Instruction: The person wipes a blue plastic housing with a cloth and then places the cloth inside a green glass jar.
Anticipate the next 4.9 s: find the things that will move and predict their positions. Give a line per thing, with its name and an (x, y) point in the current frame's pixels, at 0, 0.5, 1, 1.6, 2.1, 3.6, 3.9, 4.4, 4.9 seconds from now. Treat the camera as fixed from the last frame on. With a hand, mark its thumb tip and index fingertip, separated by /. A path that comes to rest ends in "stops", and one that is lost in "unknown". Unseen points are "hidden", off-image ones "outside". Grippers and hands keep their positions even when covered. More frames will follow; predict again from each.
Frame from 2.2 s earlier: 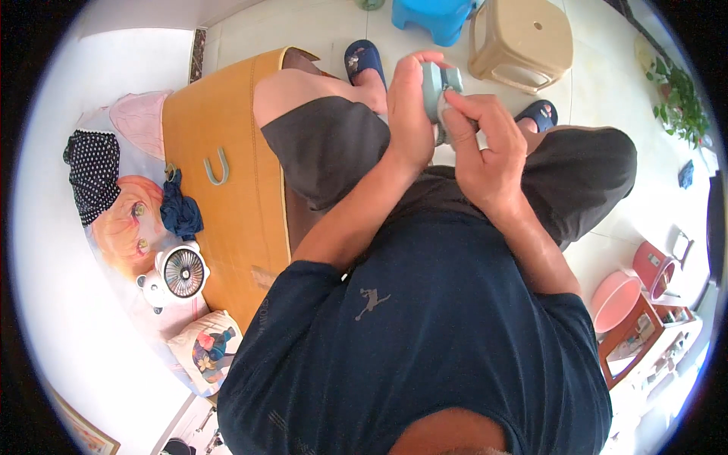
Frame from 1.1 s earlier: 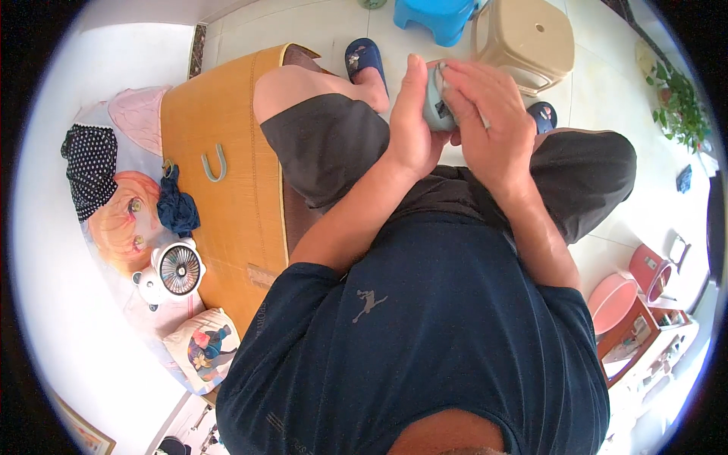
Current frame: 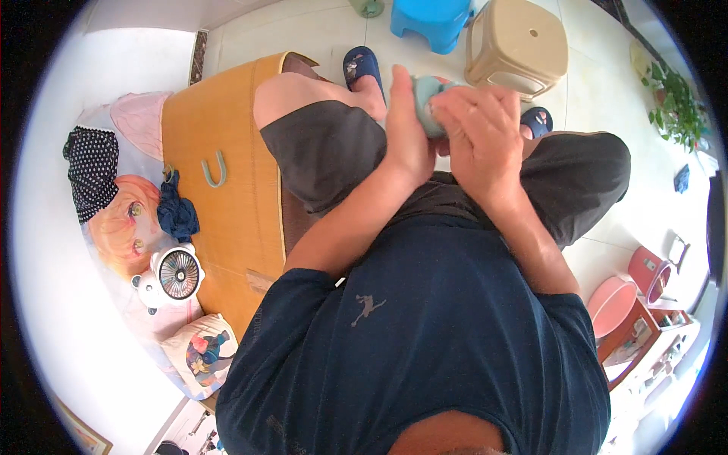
light blue plastic bottle lid: (432, 105) (419, 91) (431, 98) (429, 98) (421, 104) (422, 115) (435, 130) (442, 141) (437, 145)
crumpled grey cloth: (433, 111) (454, 106) (470, 102) (453, 110) (455, 114) (466, 100) (478, 106) (481, 116) (473, 115)
left hand: (395, 71)/(447, 82) (372, 59)/(442, 67) (383, 65)/(444, 69) (375, 72)/(426, 71) (371, 77)/(427, 79) (403, 76)/(428, 87) (407, 86)/(452, 100) (414, 91)/(466, 118) (410, 98)/(456, 116)
right hand: (445, 114)/(441, 103) (458, 113)/(461, 99) (465, 106)/(473, 95) (458, 121)/(462, 112) (463, 114)/(466, 103) (470, 115)/(473, 90) (484, 119)/(488, 91) (492, 133)/(490, 103) (487, 139)/(477, 117)

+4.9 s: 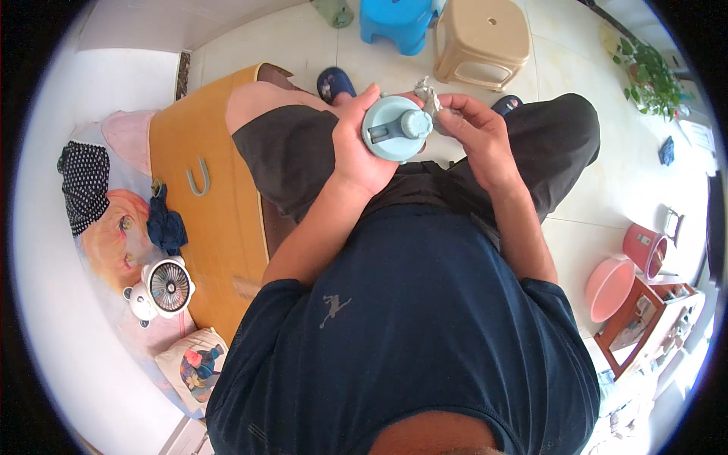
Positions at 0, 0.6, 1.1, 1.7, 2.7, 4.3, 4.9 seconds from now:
light blue plastic bottle lid: (395, 127) (405, 145) (401, 137) (403, 143) (398, 116) (439, 109) (435, 107)
crumpled grey cloth: (429, 98) (459, 113) (446, 117) (434, 115) (432, 124) (454, 103) (450, 104)
left hand: (365, 87)/(410, 99) (386, 101)/(429, 117) (384, 99)/(421, 114) (396, 104)/(426, 125) (374, 80)/(401, 90) (448, 108)/(443, 85) (440, 100)/(434, 90)
right hand: (445, 118)/(434, 100) (460, 110)/(462, 94) (465, 93)/(450, 93) (439, 106)/(430, 95) (447, 114)/(434, 100) (439, 90)/(422, 96) (433, 96)/(417, 99)

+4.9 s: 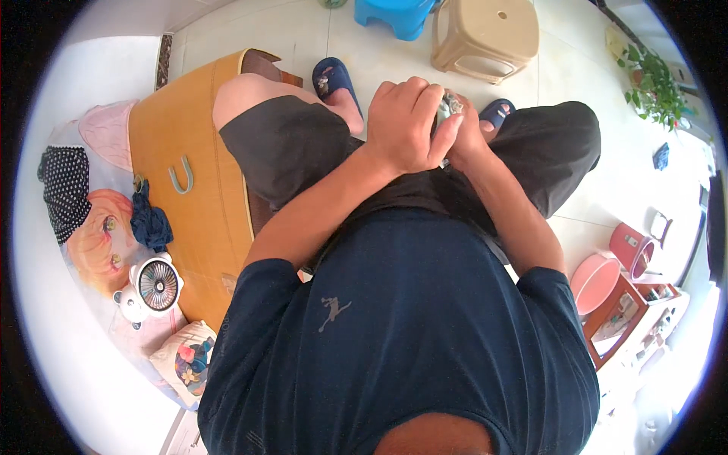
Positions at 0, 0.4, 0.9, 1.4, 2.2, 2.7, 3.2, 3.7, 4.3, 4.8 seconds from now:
light blue plastic bottle lid: (441, 114) (426, 122) (418, 123) (413, 128) (408, 101) (407, 105) (401, 110) (407, 124) (417, 127) (426, 126)
crumpled grey cloth: (453, 105) (437, 124) (429, 127) (426, 133) (466, 101) (418, 136) (411, 126) (406, 147) (411, 150) (406, 141)
left hand: (447, 106)/(441, 94) (418, 82)/(432, 95) (410, 88)/(426, 108) (404, 91)/(420, 105) (379, 74)/(423, 76) (370, 75)/(409, 79) (370, 82)/(409, 86) (397, 87)/(421, 98) (395, 92)/(425, 104) (383, 89)/(420, 99)
right hand: (435, 95)/(417, 96) (439, 109)/(436, 90) (440, 108)/(435, 88) (433, 115)/(432, 97) (483, 95)/(477, 80) (425, 130)/(418, 113) (433, 138)/(418, 121) (424, 151)/(412, 139) (405, 139)/(409, 99) (398, 136)/(415, 99)

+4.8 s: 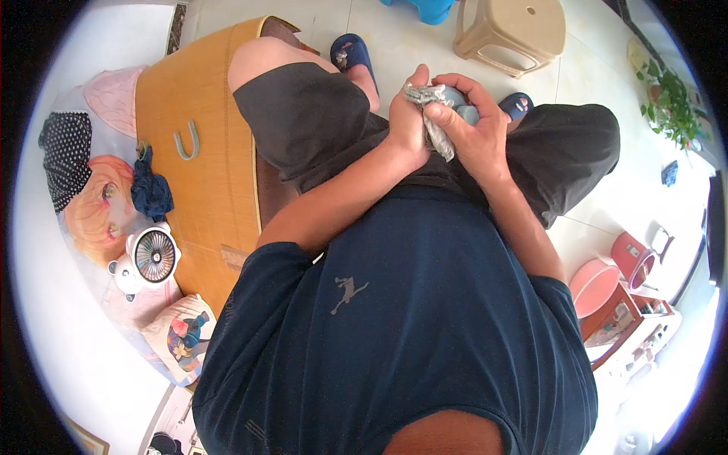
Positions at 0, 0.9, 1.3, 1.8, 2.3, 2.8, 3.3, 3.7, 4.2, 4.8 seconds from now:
light blue plastic bottle lid: (452, 106) (439, 111) (442, 115) (440, 115) (442, 112) (431, 104) (437, 97) (431, 87) (436, 81) (417, 81)
crumpled grey cloth: (431, 117) (424, 124) (422, 114) (424, 108) (427, 104) (431, 88) (445, 69) (436, 63) (439, 60) (425, 63)
left hand: (411, 64)/(447, 78) (416, 65)/(454, 86) (401, 63)/(433, 78) (399, 65)/(427, 75) (413, 68)/(435, 75) (397, 66)/(431, 70) (428, 82)/(434, 71) (429, 80)/(434, 63) (425, 68)/(428, 56) (395, 54)/(415, 59)
right hand: (424, 111)/(443, 77) (433, 140)/(432, 91) (428, 132)/(426, 88) (430, 114)/(435, 77) (427, 116)/(433, 79) (430, 86)/(440, 70) (452, 61)/(446, 52) (452, 63)/(439, 52) (450, 54)/(437, 44) (429, 70)/(432, 46)

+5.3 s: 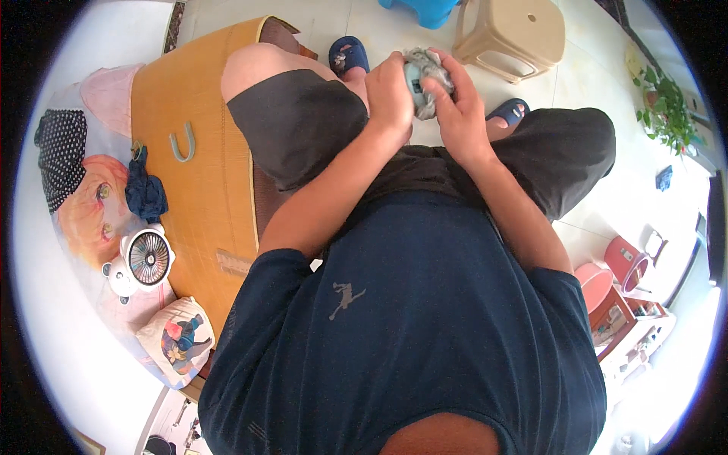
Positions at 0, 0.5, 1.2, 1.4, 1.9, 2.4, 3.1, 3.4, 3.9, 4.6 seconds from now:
light blue plastic bottle lid: (416, 85) (421, 90) (436, 102) (428, 113) (436, 107) (439, 93) (428, 77) (430, 100) (437, 121) (418, 79)
crumpled grey cloth: (428, 75) (426, 73) (424, 91) (423, 100) (427, 90) (449, 67) (498, 97) (468, 119) (450, 95) (470, 78)
left hand: (398, 54)/(416, 58) (406, 63)/(420, 73) (398, 59)/(429, 70) (402, 61)/(425, 71) (403, 69)/(428, 73) (430, 83)/(437, 69) (385, 50)/(428, 43) (396, 52)/(442, 53) (411, 41)/(462, 77) (383, 36)/(428, 48)
right hand: (430, 75)/(435, 54) (426, 69)/(428, 57) (413, 92)/(425, 72) (415, 121)/(422, 77) (419, 92)/(432, 75) (454, 62)/(448, 62) (510, 89)/(484, 70) (479, 83)/(448, 60) (442, 92)/(427, 70) (492, 66)/(464, 58)

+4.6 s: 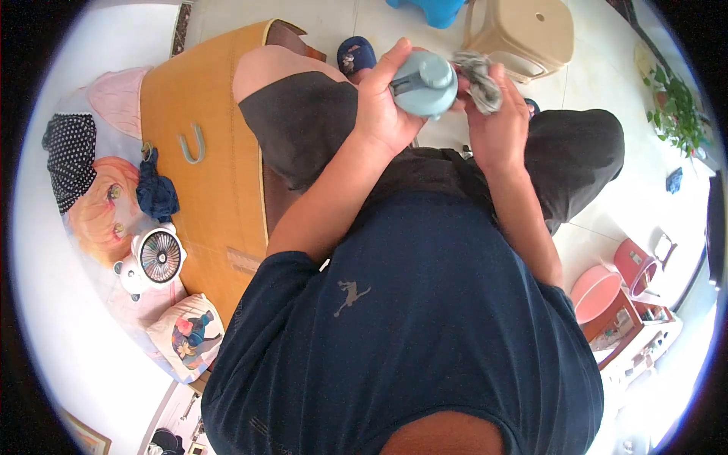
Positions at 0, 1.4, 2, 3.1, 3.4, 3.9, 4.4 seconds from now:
light blue plastic bottle lid: (424, 84) (436, 84) (467, 105) (428, 87) (441, 97) (436, 90) (428, 87)
crumpled grey cloth: (478, 82) (464, 123) (494, 133) (489, 99) (458, 90) (435, 85) (430, 62)
left hand: (389, 41)/(435, 53) (403, 47)/(439, 46) (456, 90)/(449, 43) (407, 60)/(435, 67) (418, 59)/(438, 64) (405, 56)/(441, 63) (406, 57)/(424, 63)
right hand: (500, 70)/(471, 62) (476, 95)/(455, 100) (489, 102)/(475, 103) (497, 101)/(490, 77) (459, 91)/(450, 67) (430, 92)/(428, 68) (431, 70)/(427, 56)

